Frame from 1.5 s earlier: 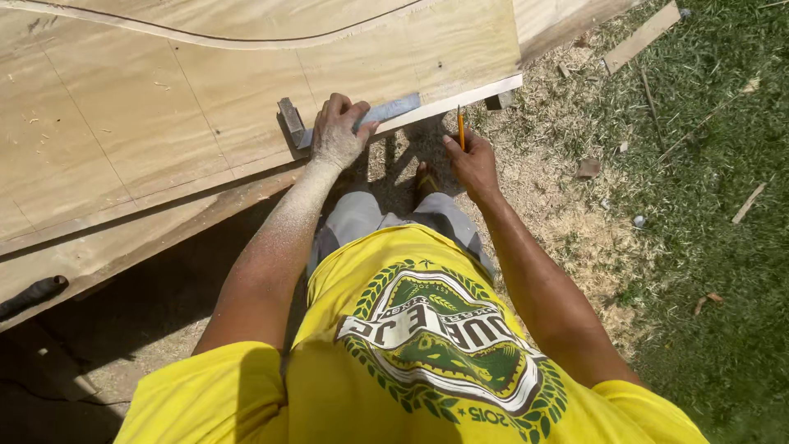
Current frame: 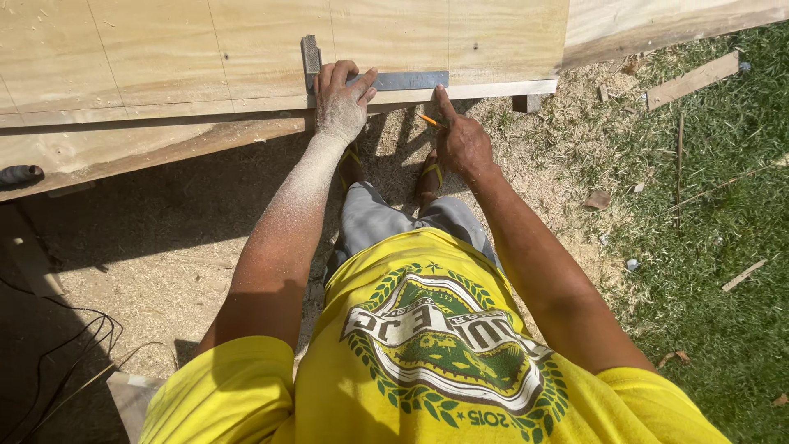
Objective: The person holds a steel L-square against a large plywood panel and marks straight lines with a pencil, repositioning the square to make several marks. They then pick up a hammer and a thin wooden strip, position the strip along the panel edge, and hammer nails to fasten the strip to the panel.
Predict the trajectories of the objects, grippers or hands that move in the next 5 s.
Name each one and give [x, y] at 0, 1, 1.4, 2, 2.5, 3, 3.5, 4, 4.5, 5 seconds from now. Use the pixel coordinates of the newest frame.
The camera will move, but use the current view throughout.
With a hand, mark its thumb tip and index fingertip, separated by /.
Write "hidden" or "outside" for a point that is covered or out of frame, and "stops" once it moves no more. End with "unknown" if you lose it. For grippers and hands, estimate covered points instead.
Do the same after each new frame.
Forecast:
steel L-square: [375, 83] [376, 83] [380, 83] [380, 84] [377, 84] [377, 84] [376, 84] [377, 85] [378, 66] [374, 13]
orange pencil: [432, 121] [465, 83] [430, 104] [422, 108] [420, 110] [419, 110] [421, 109] [441, 114] [457, 124] [461, 70]
left hand: [380, 85]/[383, 62] [398, 85]/[386, 64] [399, 85]/[385, 64] [397, 87]/[385, 66] [396, 86]/[384, 63] [396, 87]/[384, 64] [396, 86]/[382, 63] [395, 86]/[382, 64] [394, 58]/[392, 45] outside
right hand: [438, 125]/[433, 65] [448, 49]/[429, 79] [396, 83]/[404, 78] [391, 78]/[405, 81] [391, 80]/[403, 82] [391, 81]/[405, 84] [391, 81]/[402, 83] [413, 93]/[422, 96] [430, 96]/[439, 98] [429, 49]/[439, 50]

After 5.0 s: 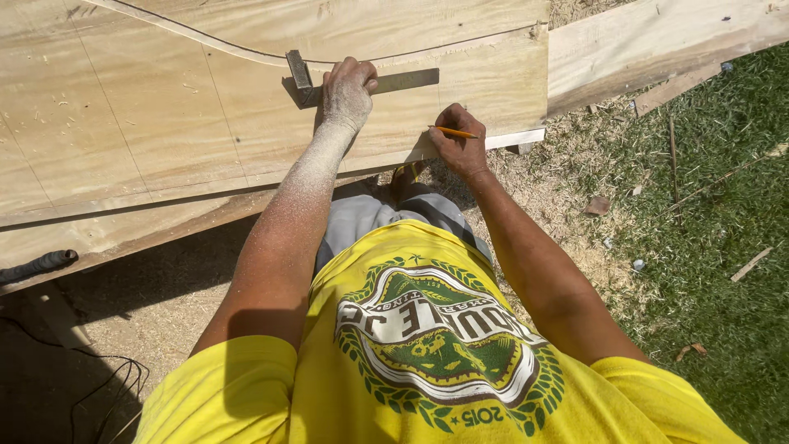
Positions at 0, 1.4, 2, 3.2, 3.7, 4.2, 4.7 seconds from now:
orange pencil: [454, 132] [447, 127] [445, 120] [429, 100] [415, 94] stops
left hand: [386, 69]/[384, 66] [378, 81]/[370, 74] [380, 81]/[370, 76] [382, 73]/[369, 68] [379, 91]/[371, 61] [380, 87]/[372, 65] [379, 88]/[373, 70]
right hand: [422, 116]/[432, 116] [415, 109]/[423, 109] [411, 102]/[420, 102] [393, 86]/[404, 80] [391, 93]/[400, 72] stops

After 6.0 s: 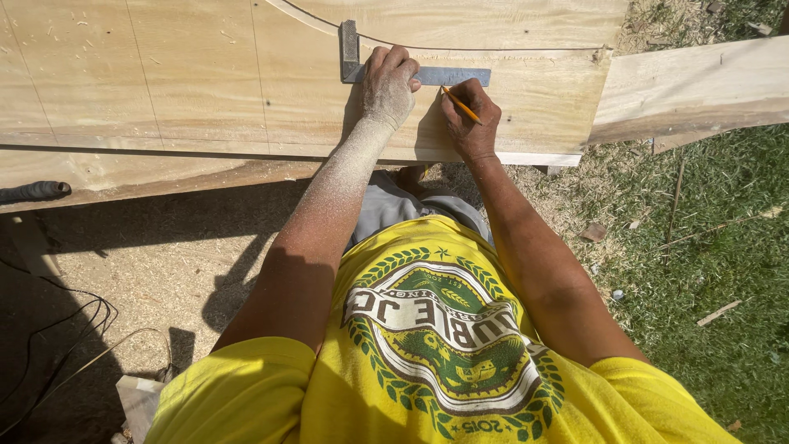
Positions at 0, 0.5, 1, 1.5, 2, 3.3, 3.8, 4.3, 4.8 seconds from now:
steel L-square: [417, 75] [417, 76] [411, 76] [303, 87] [129, 81] [68, 97] hidden hidden hidden
orange pencil: [462, 105] [464, 106] [477, 121] [369, 85] [198, 88] [8, 57] hidden hidden hidden
black-handled claw hammer: [10, 195] [10, 195] [10, 195] [10, 195] [10, 195] [18, 152] [23, 143] outside outside
left hand: [426, 77]/[423, 61] [424, 74]/[422, 62] [416, 79]/[413, 60] [313, 86]/[308, 66] [145, 73]/[130, 45] outside outside outside outside
right hand: [438, 80]/[448, 80] [436, 77]/[447, 77] [442, 99]/[451, 101] [355, 109]/[370, 100] [219, 111]/[239, 101] outside outside outside outside

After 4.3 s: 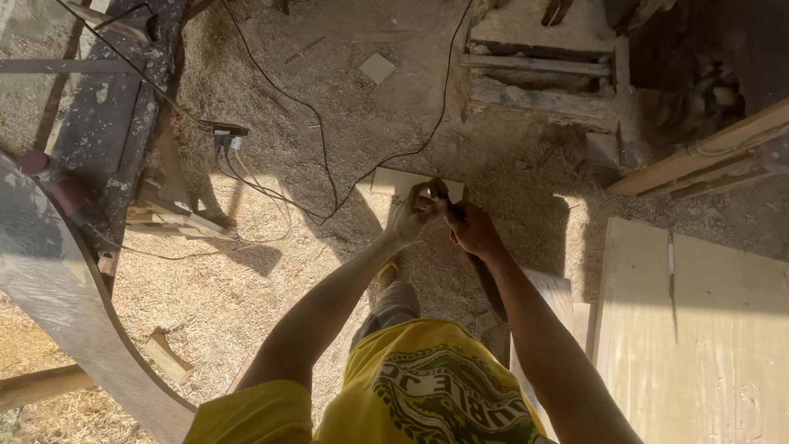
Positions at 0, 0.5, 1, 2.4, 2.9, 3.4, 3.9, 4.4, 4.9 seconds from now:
black-handled claw hammer: [472, 250] [430, 167] [529, 114] [744, 253] outside outside outside outside outside
left hand: [443, 205]/[431, 185] [403, 117]/[395, 118] [526, 82]/[521, 82] [766, 238]/outside outside outside outside outside outside
right hand: [448, 211]/[450, 220] [414, 155]/[415, 151] [524, 120]/[530, 128] [759, 235]/[737, 249] outside outside outside outside outside

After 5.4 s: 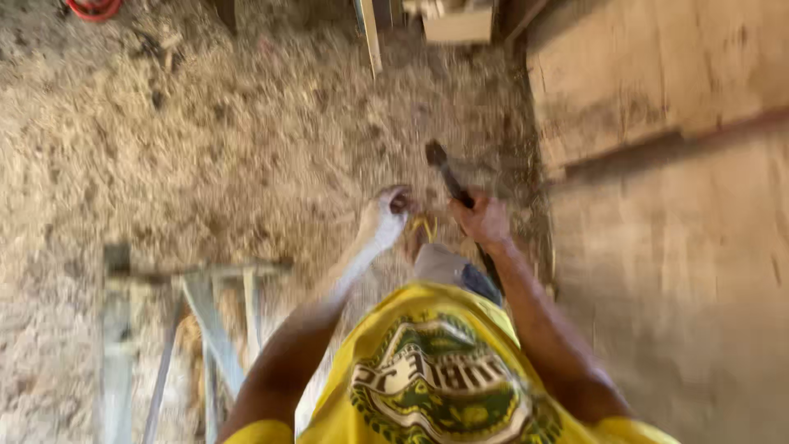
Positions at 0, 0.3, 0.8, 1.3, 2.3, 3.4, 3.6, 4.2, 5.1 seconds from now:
black-handled claw hammer: [469, 210] [473, 99] outside outside [538, 141] outside outside outside outside
left hand: [417, 204]/[411, 191] [418, 89]/[411, 81] [433, 7]/[410, 1] [438, 36]/[416, 37] [481, 121]/[477, 112] outside outside outside outside
right hand: [451, 196]/[460, 196] [452, 86]/[463, 101] outside outside [540, 108]/[537, 131] outside outside outside outside

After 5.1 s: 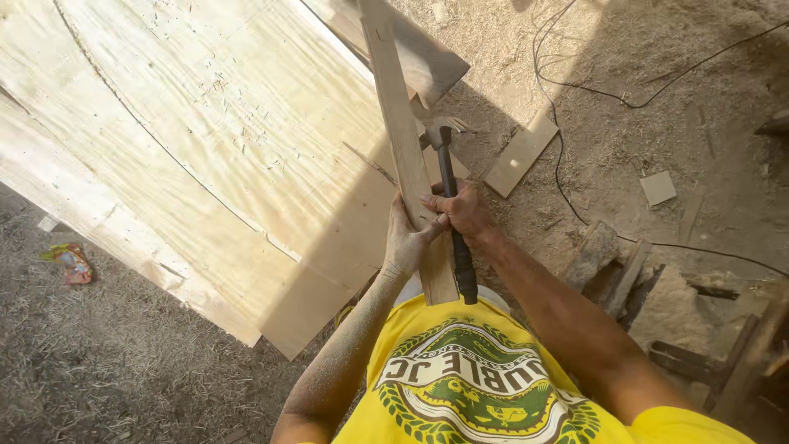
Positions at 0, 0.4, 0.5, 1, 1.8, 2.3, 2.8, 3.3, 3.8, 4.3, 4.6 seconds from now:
black-handled claw hammer: [452, 207] [505, 63] [515, 34] outside outside outside outside outside outside outside outside
thin wooden strip: [404, 138] outside outside outside outside outside outside outside outside outside outside
left hand: [444, 220]/[409, 191] [509, 71]/[446, 59] [518, 35]/[457, 34] outside outside outside outside outside outside outside outside
right hand: [424, 199]/[426, 197] [480, 55]/[479, 62] [489, 29]/[489, 39] outside outside outside outside outside outside outside outside

